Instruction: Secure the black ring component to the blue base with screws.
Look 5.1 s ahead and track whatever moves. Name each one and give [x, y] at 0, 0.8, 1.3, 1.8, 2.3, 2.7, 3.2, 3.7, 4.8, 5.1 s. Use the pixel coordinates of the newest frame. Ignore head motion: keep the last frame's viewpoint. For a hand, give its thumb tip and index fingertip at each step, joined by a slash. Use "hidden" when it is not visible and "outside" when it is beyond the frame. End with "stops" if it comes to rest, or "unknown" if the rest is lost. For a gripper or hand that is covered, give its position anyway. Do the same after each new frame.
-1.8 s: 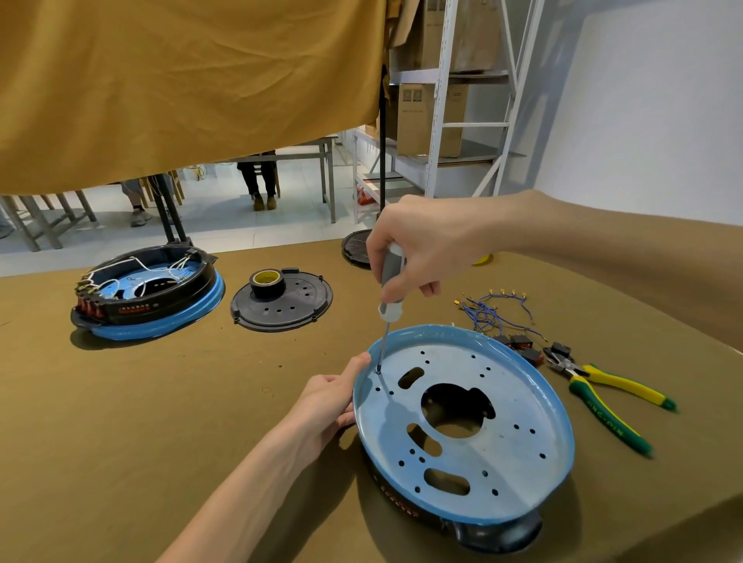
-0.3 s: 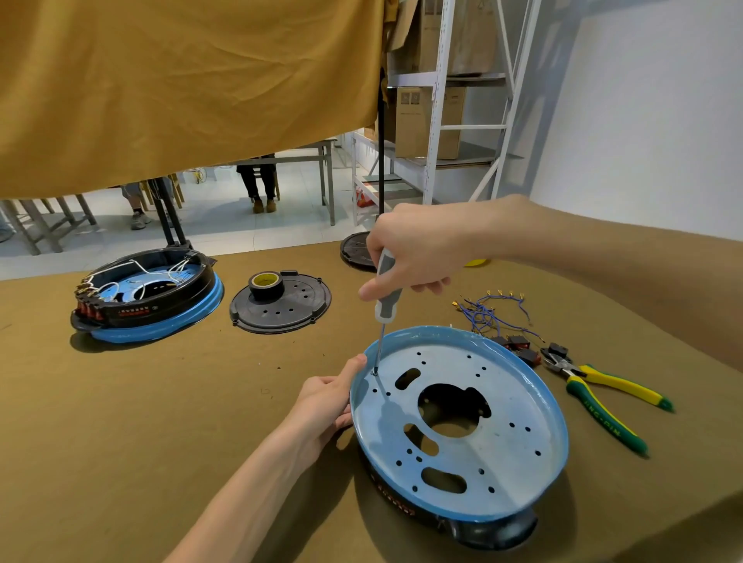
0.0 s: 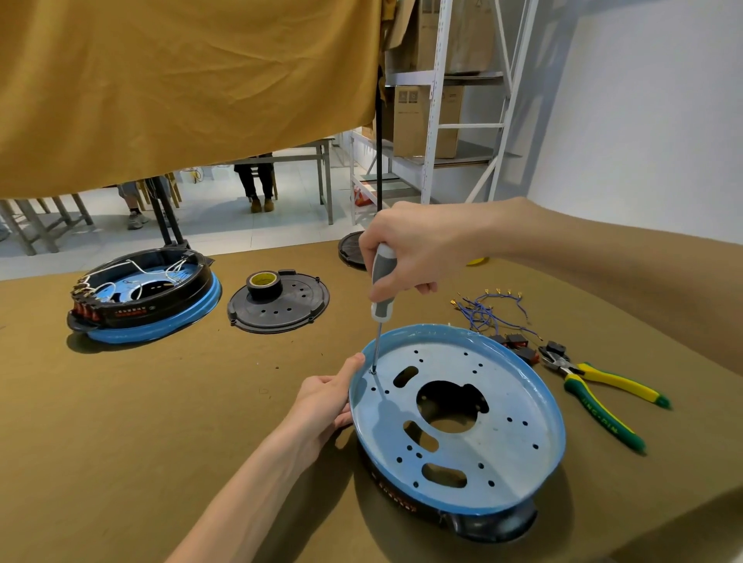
blue round base with black ring: [455, 424] [398, 388] [395, 383] [397, 382] [399, 384] [401, 386] [402, 387] [418, 360] [403, 324] [368, 345]
grey and white screwdriver: [382, 298] [553, 324] [514, 343] [502, 342] [479, 317] [472, 330] [465, 321] [482, 324] [439, 300] [459, 318]
left hand: [364, 354]/[368, 383] [312, 352]/[323, 366] [314, 353]/[327, 356] [321, 365]/[317, 364] [325, 366]/[317, 366] [325, 361]/[321, 357] [337, 373]/[340, 393] [345, 354]/[342, 356] [376, 323]/[352, 311] [339, 338]/[325, 356]
right hand: [368, 290]/[381, 277] [503, 328]/[509, 335] [490, 348]/[490, 351] [493, 341]/[494, 345] [459, 313]/[462, 321] [464, 322]/[472, 326] [469, 322]/[478, 324] [487, 328]/[492, 330] [402, 289]/[404, 299] [411, 303]/[412, 311]

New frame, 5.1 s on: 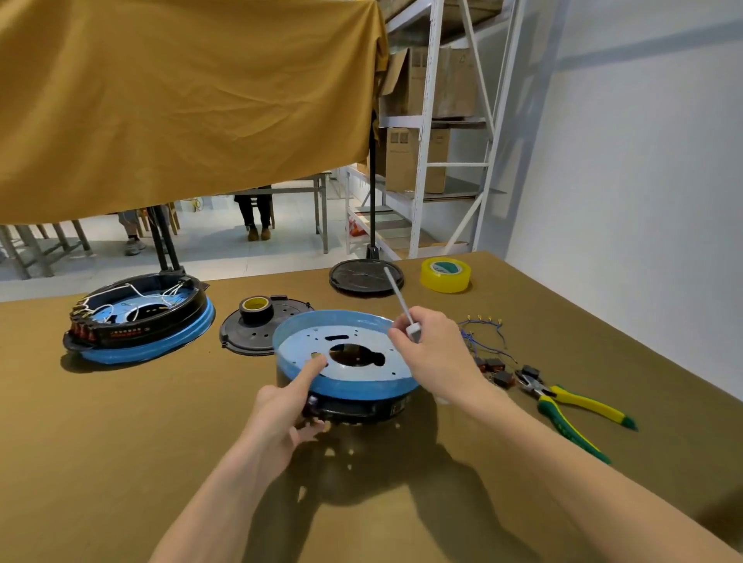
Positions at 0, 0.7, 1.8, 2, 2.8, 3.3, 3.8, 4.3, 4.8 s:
blue round base with black ring: [351, 364] [341, 367] [373, 343] [382, 381] [383, 392] stops
grey and white screwdriver: [413, 330] [489, 384] [495, 384] stops
small metal nut: [471, 414] [471, 414] hidden hidden [417, 404] [409, 407] [407, 413] hidden hidden
left hand: [323, 357]/[310, 376] [296, 376]/[295, 392] [386, 399]/[379, 321] [416, 463]/[417, 391] [330, 398]/[320, 366] [348, 400]/[344, 383] [348, 400]/[343, 381] [391, 424]/[386, 390] [412, 446]/[412, 413]
right hand: [391, 325]/[391, 332] [476, 385]/[481, 371] [464, 332]/[466, 327] [470, 343]/[465, 338] [425, 400]/[417, 395] [418, 406]/[406, 402] [417, 415]/[405, 413] [423, 420]/[420, 412] [444, 394]/[447, 394]

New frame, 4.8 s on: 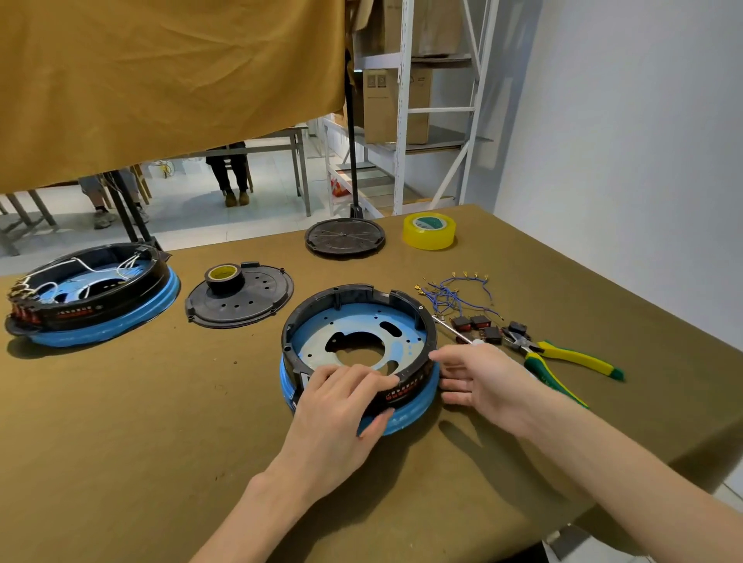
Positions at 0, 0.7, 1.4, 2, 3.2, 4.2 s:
blue round base with black ring: [360, 358] [358, 319] [376, 338] [377, 392] [381, 390] [387, 390]
left hand: [392, 414]/[391, 380] [352, 329]/[341, 305] [305, 293]/[312, 297] [288, 328]/[316, 350] [283, 329]/[312, 343] [282, 321]/[317, 357]
right hand: [426, 357]/[430, 357] [411, 299]/[401, 296] [342, 243]/[334, 243] [306, 386]/[319, 331] [309, 388]/[323, 326] [320, 380]/[348, 328]

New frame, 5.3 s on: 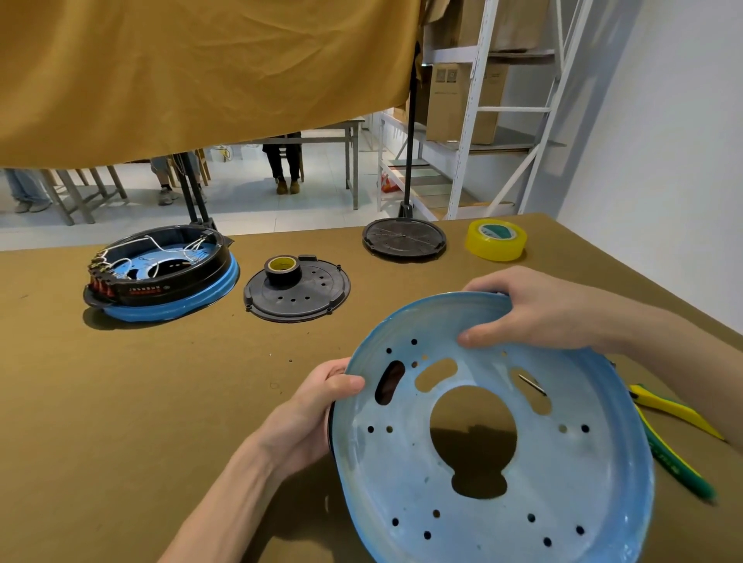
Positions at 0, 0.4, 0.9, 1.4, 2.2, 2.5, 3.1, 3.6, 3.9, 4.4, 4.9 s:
blue round base with black ring: [488, 439] [489, 435] [486, 436] [461, 434] [401, 377] [421, 395] [436, 419] [436, 420] [433, 425] [435, 441] [438, 453]
thin metal screw: hidden hidden hidden hidden hidden [483, 294] [360, 341] [349, 345] [363, 328] [364, 325] [351, 348]
left hand: [373, 380]/[394, 370] [384, 364]/[404, 378] [383, 352]/[401, 377] [367, 358]/[386, 376] [325, 340]/[344, 363] [335, 340]/[360, 361] [340, 341]/[367, 361] [346, 337]/[369, 367] [344, 339]/[364, 376] [339, 343]/[358, 372] [342, 349]/[365, 377]
right hand: [453, 334]/[449, 322] [468, 332]/[451, 323] [472, 331]/[453, 322] [444, 324]/[441, 324] [530, 366]/[530, 364] [481, 293]/[477, 297] [370, 330]/[359, 335] [353, 330]/[354, 330] [366, 309]/[373, 304] [369, 308]/[375, 307] [354, 330]/[358, 327]

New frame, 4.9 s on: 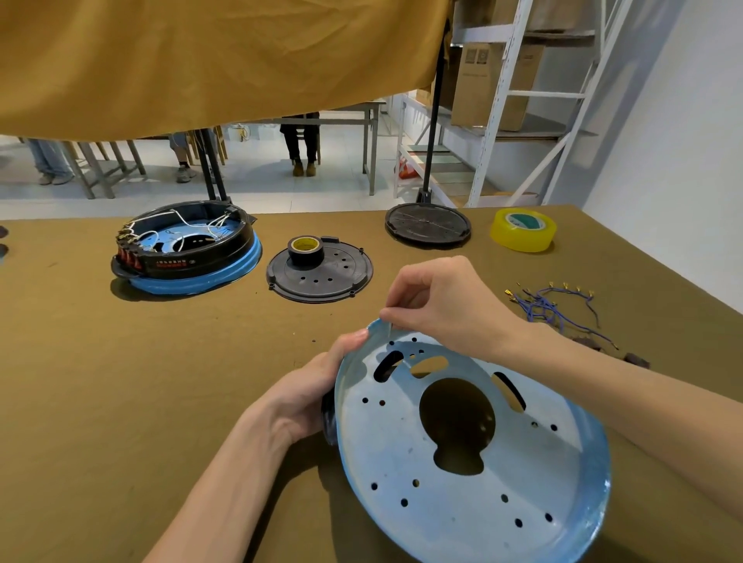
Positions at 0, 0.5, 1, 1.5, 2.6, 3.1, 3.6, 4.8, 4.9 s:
blue round base with black ring: [469, 441] [468, 438] [468, 430] [464, 423] [458, 362] [436, 311] [442, 313] [489, 267] [495, 271]
grey and white screwdriver: [601, 383] [601, 383] [601, 383] [601, 383] [587, 324] [509, 317] [516, 318] [656, 362] [665, 369]
thin metal screw: [389, 330] [389, 342] [389, 349] hidden [404, 253] [404, 253] [404, 253] hidden hidden
left hand: [373, 331]/[394, 361] [374, 331]/[394, 361] [381, 333]/[395, 369] [380, 337]/[392, 373] [386, 321]/[389, 327] [391, 280]/[366, 243] [397, 286]/[374, 244] [527, 315]/[455, 225] [534, 317]/[459, 226]
right hand: [385, 312]/[389, 310] [393, 344]/[391, 342] [392, 348]/[388, 351] [388, 345]/[386, 354] [571, 313]/[562, 326] [478, 312]/[471, 315] [484, 312]/[474, 313] [628, 334]/[607, 368] [622, 356]/[613, 374]

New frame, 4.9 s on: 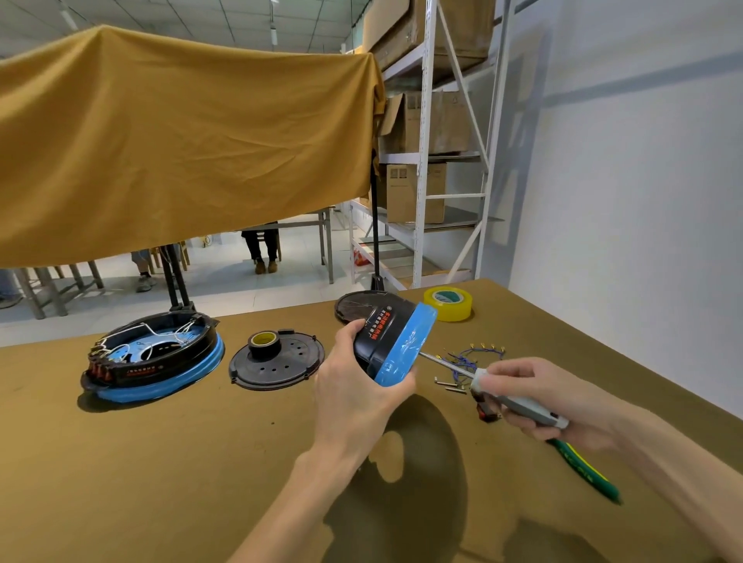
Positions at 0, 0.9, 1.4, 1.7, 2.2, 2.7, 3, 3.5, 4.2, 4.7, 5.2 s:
blue round base with black ring: [390, 341] [377, 377] [427, 456] stops
grey and white screwdriver: [497, 391] [447, 336] [380, 335] [364, 340] stops
left hand: [419, 370]/[363, 313] [367, 323]/[336, 317] [361, 384]/[369, 417] [357, 397]/[367, 428] [352, 396]/[367, 426] stops
right hand: [470, 387]/[477, 402] [439, 351]/[439, 337] [360, 316]/[382, 305] [348, 324]/[357, 313] [334, 319]/[351, 311] [336, 318]/[355, 314] [341, 314]/[355, 309] [336, 324]/[353, 315] [351, 332]/[350, 314] [353, 336]/[348, 314] [346, 337]/[348, 314]

